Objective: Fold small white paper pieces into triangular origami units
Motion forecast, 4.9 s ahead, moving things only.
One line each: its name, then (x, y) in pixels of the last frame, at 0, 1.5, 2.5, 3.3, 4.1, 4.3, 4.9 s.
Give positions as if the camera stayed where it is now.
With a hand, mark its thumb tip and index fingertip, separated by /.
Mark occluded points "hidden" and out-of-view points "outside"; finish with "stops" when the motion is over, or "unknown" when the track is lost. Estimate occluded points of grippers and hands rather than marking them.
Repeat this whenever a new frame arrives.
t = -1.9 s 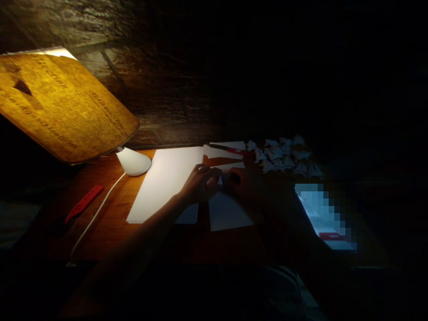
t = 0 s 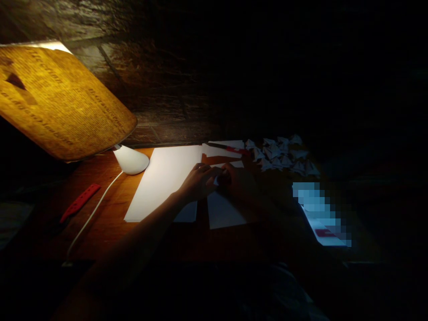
left hand: (212, 185)/(221, 174) (216, 186)/(219, 185) stops
right hand: (219, 178)/(219, 175) (222, 184)/(222, 181) (225, 186)/(227, 186) (224, 189)/(225, 186) stops

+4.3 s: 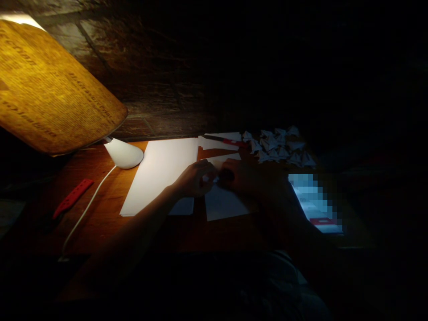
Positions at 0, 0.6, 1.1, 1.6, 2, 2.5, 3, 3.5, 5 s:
left hand: (210, 183)/(213, 179) (210, 182)/(214, 178) (212, 179)/(211, 177) (213, 178)/(218, 176) (217, 178)/(216, 178) (217, 178)/(216, 179) (217, 179)/(219, 181) (218, 180)/(217, 181) (214, 182)/(217, 181)

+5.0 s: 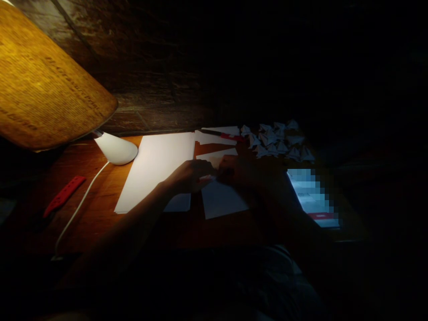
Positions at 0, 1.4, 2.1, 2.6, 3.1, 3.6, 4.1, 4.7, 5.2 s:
small folded white paper: (213, 177) (213, 176) (212, 174) (211, 171) (214, 161) (214, 162) (215, 164) stops
left hand: (211, 178)/(214, 177) (211, 180)/(207, 178) (212, 179)/(211, 172) (212, 169)/(209, 164) (212, 163)/(208, 172) (214, 167)/(211, 166) (215, 168)/(210, 170) (215, 169)/(211, 176) (214, 167)/(209, 177)
right hand: (220, 178)/(220, 178) (219, 178)/(217, 179) (218, 178)/(214, 168) (215, 174)/(217, 172) (215, 166)/(221, 167) (215, 161)/(223, 167) (213, 165)/(225, 168) (212, 167)/(222, 170) (211, 171)/(215, 171)

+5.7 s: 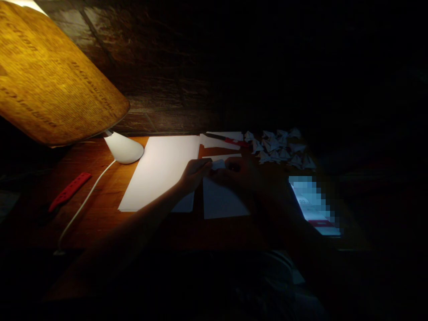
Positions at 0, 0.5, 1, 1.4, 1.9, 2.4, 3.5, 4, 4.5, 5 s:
left hand: (215, 163)/(207, 174) (219, 170)/(216, 169) (219, 167)/(214, 170) (219, 167)/(216, 169) (218, 167)/(216, 170) (219, 167)/(215, 169) (215, 165)/(210, 168) (214, 170)/(211, 172) stops
right hand: (217, 171)/(227, 175) (211, 175)/(223, 179) (212, 175)/(220, 178) (212, 175)/(221, 176) (212, 175)/(223, 177) (213, 174)/(221, 176) (220, 163)/(224, 163) (219, 165)/(222, 168) (219, 167)/(221, 170) (221, 170)/(221, 171)

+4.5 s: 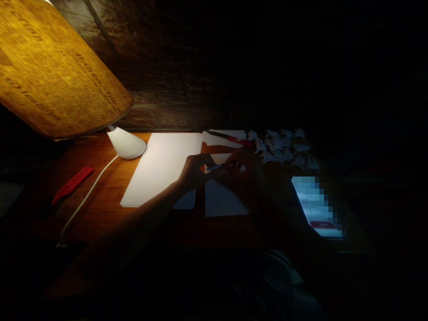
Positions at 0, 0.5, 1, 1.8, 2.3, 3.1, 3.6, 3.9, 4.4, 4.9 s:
small folded white paper: (215, 168) (215, 170) (214, 170) (214, 169) (217, 161) (216, 169) (217, 167) (221, 168) (223, 166) (222, 158)
left hand: (218, 170)/(213, 172) (219, 171)/(213, 173) (219, 171)/(213, 173) (219, 170)/(213, 174) (219, 166)/(211, 170) (220, 162)/(212, 169) (220, 163)/(214, 171) (223, 166)/(214, 176) (221, 165)/(215, 175) (219, 157)/(213, 169)
right hand: (222, 165)/(224, 168) (224, 169)/(224, 170) (221, 171)/(221, 169) (223, 168)/(223, 170) (221, 165)/(222, 169) (215, 170)/(221, 175) (219, 164)/(223, 169) (223, 160)/(226, 167) (226, 153)/(228, 165) (223, 157)/(231, 166)

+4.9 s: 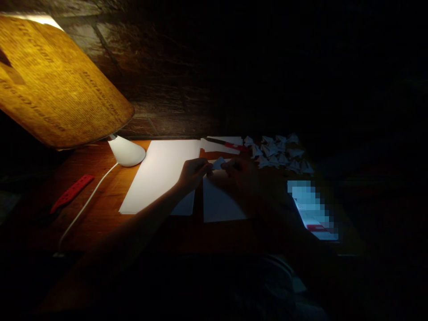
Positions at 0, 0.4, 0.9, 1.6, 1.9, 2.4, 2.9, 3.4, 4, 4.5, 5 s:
small folded white paper: (219, 164) (214, 167) (215, 169) (215, 172) (216, 172) (216, 172) (211, 170) (213, 173) (214, 172) (210, 171) (215, 167)
left hand: (216, 163)/(210, 175) (219, 172)/(210, 176) (218, 173)/(216, 167) (216, 171)/(213, 171) (214, 171)/(211, 171) (217, 171)/(215, 170) (215, 172)/(214, 174) (218, 172)/(215, 174) (217, 168)/(213, 172) (211, 163)/(207, 168) (218, 168)/(210, 173)
right hand: (220, 163)/(227, 172) (217, 168)/(222, 173) (217, 170)/(222, 175) (215, 172)/(220, 175) (211, 175)/(219, 177) (217, 171)/(220, 173) (216, 173)/(219, 174) (215, 175)/(220, 177) (208, 177)/(216, 180) (217, 174)/(219, 177) (217, 170)/(221, 175)

